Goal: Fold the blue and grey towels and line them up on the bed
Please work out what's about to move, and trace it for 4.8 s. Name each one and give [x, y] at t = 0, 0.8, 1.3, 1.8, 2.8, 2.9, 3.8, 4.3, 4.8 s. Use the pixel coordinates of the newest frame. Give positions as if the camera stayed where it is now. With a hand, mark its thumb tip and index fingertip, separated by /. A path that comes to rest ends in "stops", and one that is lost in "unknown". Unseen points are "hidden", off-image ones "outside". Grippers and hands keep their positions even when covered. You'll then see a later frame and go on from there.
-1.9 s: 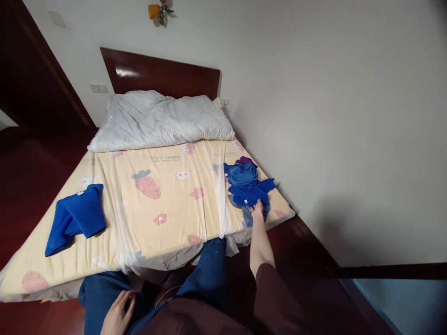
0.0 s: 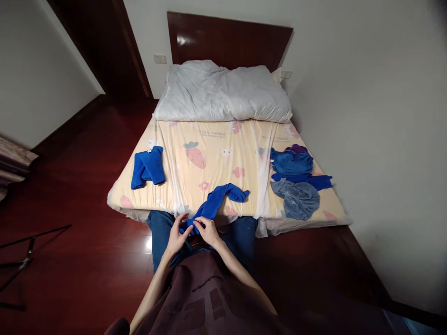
bright blue towel: [215, 201] [204, 212] [181, 216] [196, 220] [213, 189] [213, 195] [220, 165] [216, 188] [217, 192]
left hand: [191, 225]/[189, 215] [142, 206]/[144, 205] [109, 197]/[112, 197] unknown
right hand: [196, 221]/[193, 220] [235, 219]/[230, 217] [256, 227]/[257, 227] [271, 222]/[272, 222] [303, 186]/[302, 183] [304, 185]/[304, 182] [295, 177]/[298, 176] [273, 204]/[275, 207] [271, 204]/[271, 200]

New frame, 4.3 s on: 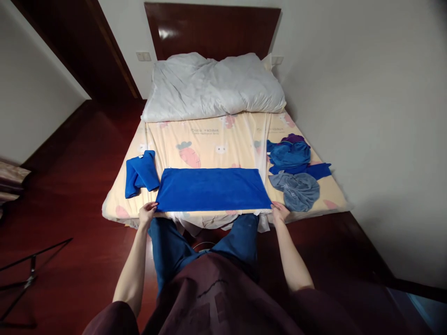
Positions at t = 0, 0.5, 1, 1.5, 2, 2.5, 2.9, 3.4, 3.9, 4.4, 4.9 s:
left hand: [159, 205]/[156, 203] [163, 200]/[165, 198] [187, 181]/[180, 174] [182, 174]/[175, 168] [181, 174]/[175, 168] [180, 174]/[174, 168] [180, 174]/[174, 167] [182, 175]/[177, 168] [180, 180]/[177, 172] [173, 200]/[171, 191] [180, 212]/[181, 201]
right hand: [271, 200]/[274, 203] [270, 199]/[269, 196] [231, 182]/[232, 175] [253, 173]/[257, 167] [260, 174]/[260, 168] [262, 170]/[262, 170] [263, 169]/[262, 171] [248, 173]/[249, 167] [251, 175]/[254, 168] [259, 197]/[261, 188] [252, 202]/[252, 197]

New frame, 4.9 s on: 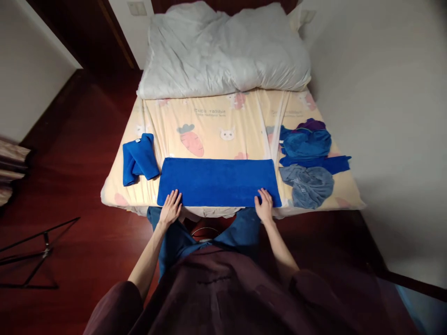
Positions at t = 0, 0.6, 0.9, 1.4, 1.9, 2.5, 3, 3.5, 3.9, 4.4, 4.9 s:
left hand: [180, 203]/[181, 192] [188, 213]/[192, 201] stops
right hand: [257, 197]/[257, 191] [217, 210]/[217, 208] [215, 208]/[216, 207] [217, 205]/[217, 206] [214, 204]/[217, 207] [219, 201]/[217, 209] [217, 207]/[216, 206] [218, 209]/[216, 204] [217, 205]/[215, 206] [217, 204]/[213, 206] [226, 204]/[223, 208]

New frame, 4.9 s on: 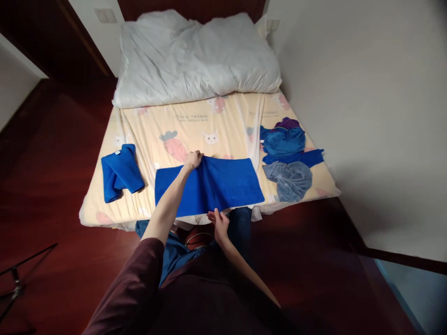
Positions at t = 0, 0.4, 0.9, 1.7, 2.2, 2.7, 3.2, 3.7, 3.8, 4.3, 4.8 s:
bright blue towel: [207, 184] [217, 162] [194, 145] [194, 171] [198, 172] [193, 147] [197, 182] [196, 188] stops
left hand: [203, 153]/[201, 157] [178, 120]/[178, 131] [113, 104]/[118, 117] [122, 160]/[121, 149] [155, 147]/[150, 140] [156, 170]/[154, 165] [176, 203]/[175, 204] [172, 214]/[171, 214] [171, 214]/[171, 214] [171, 217]/[170, 218] [171, 218]/[171, 217]
right hand: [216, 209]/[213, 213] [267, 167]/[265, 180] [255, 103]/[259, 111] [250, 150]/[253, 144] [231, 135]/[237, 134] [235, 162]/[235, 158] [225, 197]/[226, 196] [224, 208]/[225, 208] [224, 209]/[226, 208] stops

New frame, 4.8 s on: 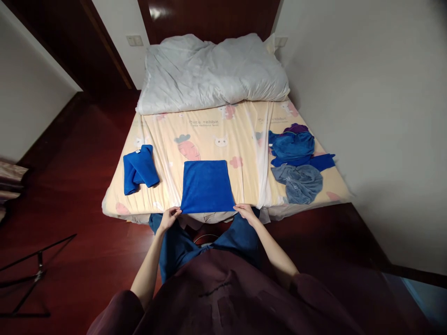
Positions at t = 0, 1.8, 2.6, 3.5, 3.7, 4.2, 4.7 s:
bright blue towel: [207, 186] [207, 189] [207, 176] stops
left hand: [183, 211]/[182, 211] [188, 164]/[187, 162] [203, 158]/[201, 151] [202, 191]/[202, 181] [198, 203]/[198, 192] [180, 206]/[181, 198] [184, 200]/[191, 193]

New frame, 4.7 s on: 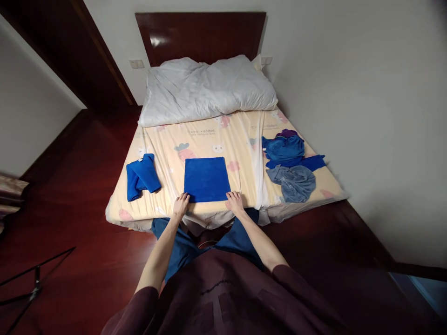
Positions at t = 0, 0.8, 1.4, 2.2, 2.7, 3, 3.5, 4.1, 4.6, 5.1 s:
bright blue towel: [207, 180] [208, 182] [208, 182] [208, 180] [207, 180] [207, 181] [207, 181] [207, 181] [208, 188] [208, 189]
right hand: [229, 199]/[225, 194] [234, 198]/[229, 194] [234, 196]/[229, 194] [234, 197]/[229, 193] [231, 191]/[232, 193] [231, 190]/[232, 192] [234, 194]/[234, 189] [227, 202]/[223, 190] [232, 204]/[226, 198] [236, 202]/[229, 196]

